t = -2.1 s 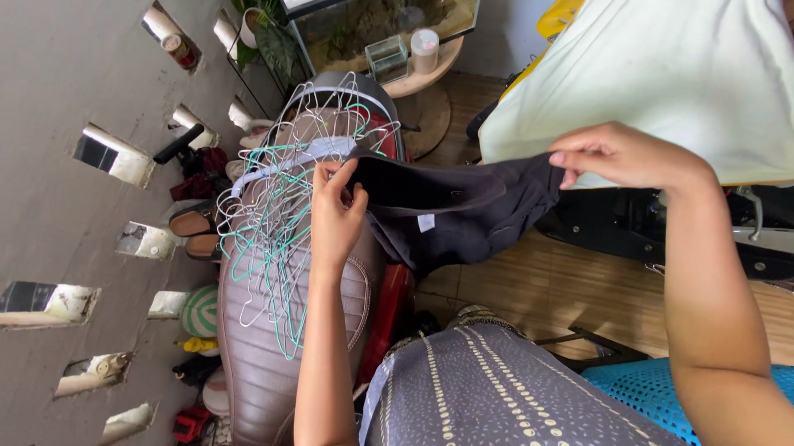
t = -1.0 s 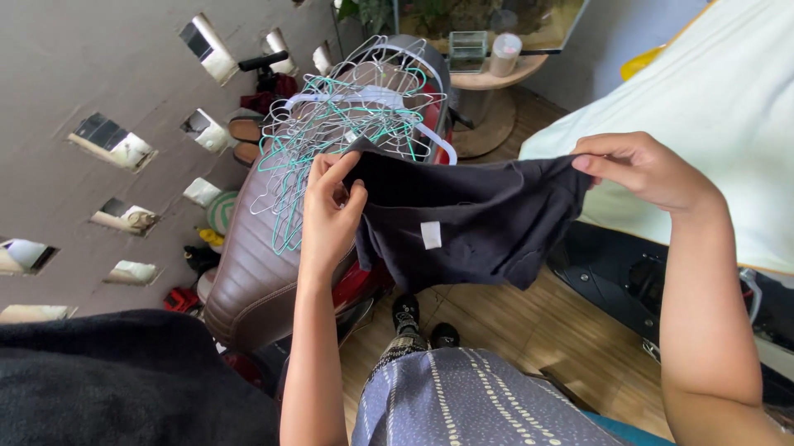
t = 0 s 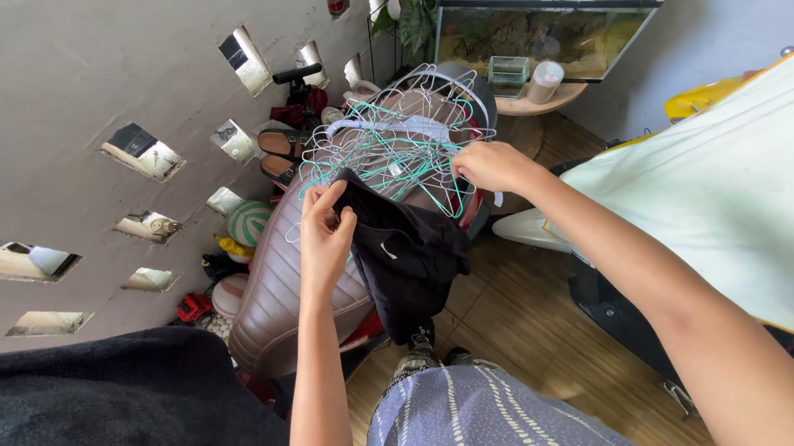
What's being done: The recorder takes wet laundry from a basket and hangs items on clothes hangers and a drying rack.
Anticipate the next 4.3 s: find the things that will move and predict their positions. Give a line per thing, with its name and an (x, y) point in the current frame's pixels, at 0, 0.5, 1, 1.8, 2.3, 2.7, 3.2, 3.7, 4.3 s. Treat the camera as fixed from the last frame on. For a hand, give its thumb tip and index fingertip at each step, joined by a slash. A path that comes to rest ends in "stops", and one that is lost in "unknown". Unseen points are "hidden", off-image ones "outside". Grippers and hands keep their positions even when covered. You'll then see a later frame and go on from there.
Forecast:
left hand: (351, 212)/(347, 182) (341, 210)/(339, 183) (339, 212)/(336, 185) (329, 223)/(327, 198) (332, 224)/(331, 199) (334, 225)/(332, 200) (333, 228)/(331, 203) (345, 242)/(342, 214) (352, 241)/(347, 211)
right hand: (462, 174)/(458, 177) (434, 156)/(426, 153) (434, 172)/(431, 163) (430, 173)/(424, 168) (432, 174)/(413, 165) (431, 175)/(414, 167) (414, 158)/(413, 155) (429, 199)/(415, 191) (429, 193)/(422, 184)

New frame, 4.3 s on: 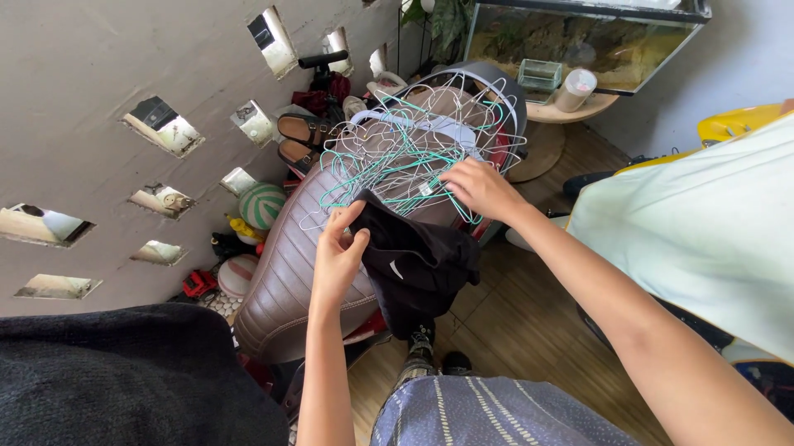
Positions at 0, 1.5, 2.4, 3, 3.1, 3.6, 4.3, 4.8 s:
left hand: (367, 233)/(365, 201) (349, 225)/(350, 196) (344, 230)/(344, 202) (350, 231)/(351, 202) (353, 231)/(353, 202) (355, 237)/(356, 208) stops
right hand: (448, 190)/(441, 180) (438, 144)/(434, 144) (449, 156)/(440, 147) (483, 182)/(488, 161) (485, 182)/(488, 166) (498, 177)/(496, 177) (511, 177)/(511, 175) (456, 213)/(458, 170)

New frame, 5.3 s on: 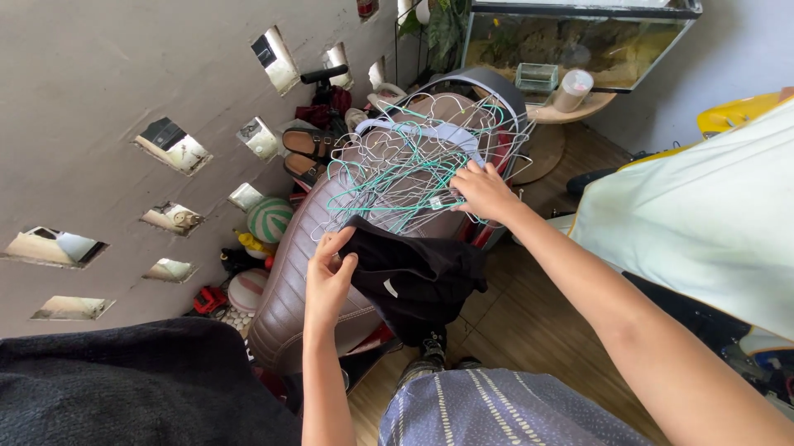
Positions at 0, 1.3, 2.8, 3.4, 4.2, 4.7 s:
black shorts with white tag: (414, 276) (409, 281) (417, 275) (412, 281) (422, 297) (387, 306)
tangled bunch of clothes hangers: (422, 164) (409, 167) (413, 161) (413, 162) (407, 176) (411, 179)
left hand: (356, 257)/(355, 228) (352, 257)/(350, 228) (339, 204)/(358, 211) (326, 215)/(342, 227) (396, 252)/(400, 254) (327, 272)/(331, 267)
right hand: (459, 212)/(455, 191) (440, 188)/(444, 178) (451, 168)/(445, 156) (443, 159)/(443, 156) (432, 208)/(424, 190) (424, 237)/(420, 193)

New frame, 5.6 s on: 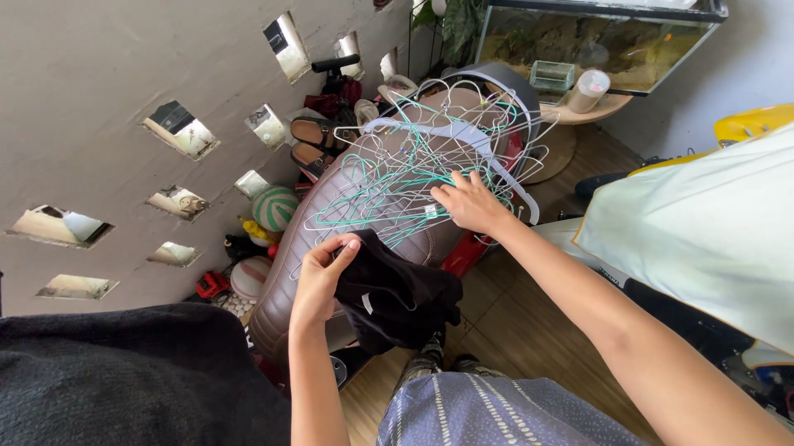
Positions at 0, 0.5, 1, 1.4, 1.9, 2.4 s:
black shorts with white tag: (395, 294) (403, 281) (402, 284) (405, 279) (408, 283) (394, 300)
tangled bunch of clothes hangers: (431, 167) (446, 152) (436, 158) (446, 147) (409, 81) (442, 153)
left hand: (354, 244)/(359, 241) (371, 234)/(375, 232) (372, 234)/(377, 235) (377, 215)/(381, 209) (384, 216)/(389, 209) (363, 250)/(368, 245)
right hand: (454, 201)/(439, 192) (464, 201)/(460, 167) (460, 197)/(458, 184) (464, 192)/(470, 177) (447, 144)/(455, 133) (459, 197)/(451, 181)

